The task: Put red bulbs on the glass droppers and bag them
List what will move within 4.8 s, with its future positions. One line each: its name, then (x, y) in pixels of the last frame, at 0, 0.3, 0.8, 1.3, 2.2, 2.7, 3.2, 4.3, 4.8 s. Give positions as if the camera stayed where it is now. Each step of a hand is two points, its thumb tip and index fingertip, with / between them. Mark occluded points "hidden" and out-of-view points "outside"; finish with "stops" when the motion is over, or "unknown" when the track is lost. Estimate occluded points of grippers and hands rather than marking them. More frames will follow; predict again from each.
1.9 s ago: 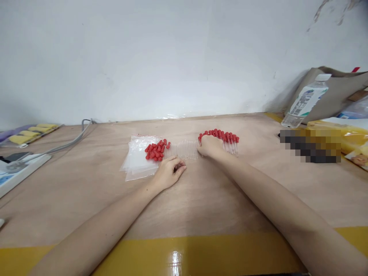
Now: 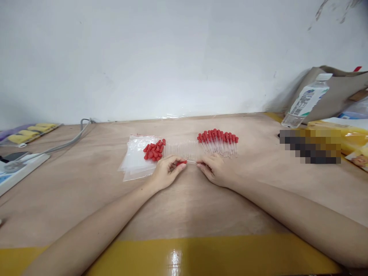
clear glass dropper tube: (194, 163) (192, 165) (194, 167) (193, 169) (232, 137) (231, 147) hidden hidden hidden
red rubber bulb: (182, 163) (181, 164) (183, 169) (183, 171) (225, 126) (228, 137) hidden hidden hidden
left hand: (185, 165)/(186, 163) (184, 165)/(186, 165) (188, 171)/(187, 169) (189, 173)/(188, 172) (185, 170)/(186, 163) (185, 170)/(187, 167) (186, 170)/(187, 169) (164, 140)/(161, 140) (167, 130)/(164, 132)
right hand: (200, 165)/(197, 166) (198, 166)/(197, 170) (201, 166)/(198, 166) (199, 168)/(197, 171) (229, 136)/(232, 142) (225, 141)/(232, 146) (204, 148)/(206, 150) (203, 163)/(196, 158) (203, 162)/(198, 161)

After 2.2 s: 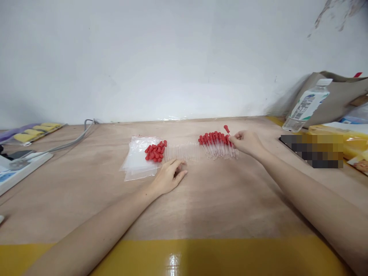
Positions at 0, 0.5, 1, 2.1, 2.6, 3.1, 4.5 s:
clear glass dropper tube: (233, 140) (232, 149) hidden hidden hidden hidden hidden
red rubber bulb: (227, 129) (229, 140) hidden hidden hidden hidden hidden
clear glass dropper tube: hidden hidden hidden (199, 160) (199, 160) (196, 164) (194, 169)
red rubber bulb: hidden hidden hidden hidden (164, 131) (180, 165) (183, 169)
left hand: (186, 171)/(187, 165) (186, 171)/(187, 168) (187, 171)/(188, 170) (165, 141)/(163, 141) (169, 131)/(166, 133) (184, 168)/(181, 165) (189, 172)/(189, 171)
right hand: (230, 138)/(233, 144) (226, 143)/(233, 149) (205, 150)/(206, 152) (203, 165)/(197, 159) (204, 164)/(198, 162) (201, 166)/(200, 167) (200, 166)/(198, 170)

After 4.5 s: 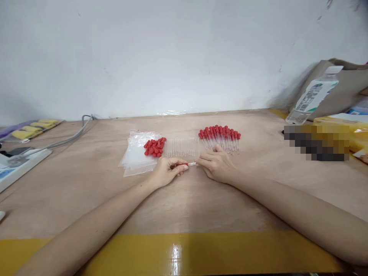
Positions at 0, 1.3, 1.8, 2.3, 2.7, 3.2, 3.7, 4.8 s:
clear glass dropper tube: (194, 163) (197, 161) (207, 140) hidden hidden hidden hidden hidden
red rubber bulb: (183, 164) (185, 161) (203, 130) hidden hidden hidden hidden hidden
clear glass dropper tube: hidden hidden hidden hidden (199, 150) (203, 153) (201, 154) (194, 161)
red rubber bulb: hidden hidden hidden hidden hidden hidden (157, 151) (182, 159)
left hand: (188, 167)/(189, 166) (183, 165)/(183, 155) (181, 164)/(183, 163) (181, 164)/(183, 163) (181, 164)/(183, 163) (160, 150)/(154, 151) (164, 150)/(163, 150) (186, 163)/(187, 161)
right hand: (200, 161)/(198, 164) (200, 161)/(200, 164) (208, 135)/(210, 139) (202, 138)/(206, 142) (201, 149)/(203, 152) (207, 154)/(209, 156) (206, 155)/(206, 157) (200, 163)/(196, 164)

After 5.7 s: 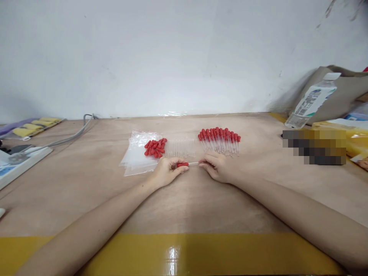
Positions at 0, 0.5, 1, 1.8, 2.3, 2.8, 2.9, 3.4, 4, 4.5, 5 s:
clear glass dropper tube: (194, 163) (193, 165) (220, 140) hidden hidden hidden hidden hidden hidden hidden hidden
red rubber bulb: (182, 164) (183, 165) (213, 128) hidden hidden hidden hidden hidden hidden hidden hidden
clear glass dropper tube: hidden hidden hidden hidden (194, 149) (197, 155) (198, 156) (197, 156) (195, 158) (193, 160) (195, 162)
red rubber bulb: hidden hidden hidden hidden hidden (154, 146) (154, 146) (181, 166) (181, 159) (182, 160) (183, 163)
left hand: (189, 168)/(188, 166) (189, 169)/(189, 166) (184, 166)/(185, 166) (184, 166)/(186, 166) (171, 155)/(173, 152) (162, 145)/(158, 148) (161, 145)/(157, 147) (183, 170)/(181, 165) (185, 161)/(187, 158) (186, 162)/(186, 161) (189, 166)/(189, 163)
right hand: (202, 163)/(201, 165) (197, 165)/(197, 168) (219, 139)/(222, 144) (204, 140)/(208, 145) (196, 147)/(197, 148) (202, 156)/(205, 159) (203, 157)/(204, 160) (205, 159)/(201, 158) (201, 161)/(198, 161) (200, 162)/(197, 163) (200, 162)/(199, 164)

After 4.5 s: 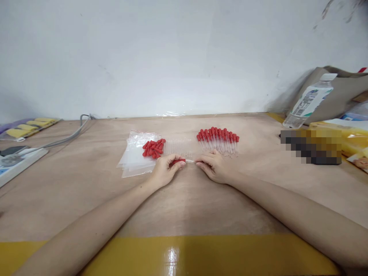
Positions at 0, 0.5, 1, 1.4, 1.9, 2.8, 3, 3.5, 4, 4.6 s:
clear glass dropper tube: (191, 161) (193, 163) (193, 167) (193, 163) (194, 166) (209, 158) (205, 149) hidden hidden hidden
red rubber bulb: (180, 161) (181, 165) (182, 168) (182, 164) (182, 168) (196, 142) (198, 136) (195, 137) stops
clear glass dropper tube: hidden hidden hidden hidden hidden hidden hidden hidden (190, 149) (196, 144)
left hand: (184, 163)/(184, 162) (188, 167)/(187, 164) (188, 170)/(189, 167) (187, 168)/(187, 163) (189, 170)/(189, 170) (183, 166)/(181, 153) (183, 167)/(183, 167) (183, 168)/(184, 166) (183, 167)/(184, 166) (162, 151)/(161, 152)
right hand: (199, 163)/(195, 164) (199, 163)/(198, 165) (198, 165)/(202, 172) (200, 164)/(198, 164) (198, 167)/(197, 171) (204, 156)/(208, 163) (201, 144)/(206, 151) (196, 141)/(201, 142) (191, 145)/(194, 145) (197, 146)/(198, 148)

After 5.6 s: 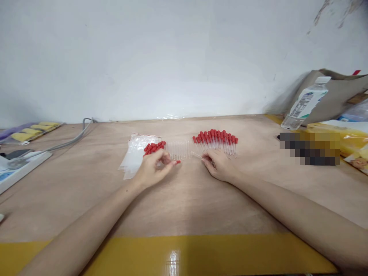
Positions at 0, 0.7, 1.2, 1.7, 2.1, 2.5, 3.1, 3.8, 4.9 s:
clear glass dropper tube: (198, 156) (196, 160) (193, 163) (195, 167) (193, 165) (193, 168) (208, 156) hidden hidden
red rubber bulb: (177, 163) (178, 165) (181, 161) (184, 168) (182, 166) (183, 168) (197, 142) (195, 138) hidden
left hand: (173, 162)/(169, 162) (181, 166)/(181, 167) (185, 164)/(184, 162) (189, 169)/(189, 169) (189, 170)/(188, 167) (189, 173)/(188, 168) (187, 170)/(186, 162) (187, 171)/(187, 167) (166, 143)/(159, 145)
right hand: (204, 160)/(203, 160) (203, 162)/(196, 160) (200, 166)/(195, 165) (200, 166)/(195, 167) (199, 166)/(199, 167) (196, 168)/(195, 171) (205, 153)/(206, 158) (193, 139)/(200, 142) (201, 161)/(204, 163)

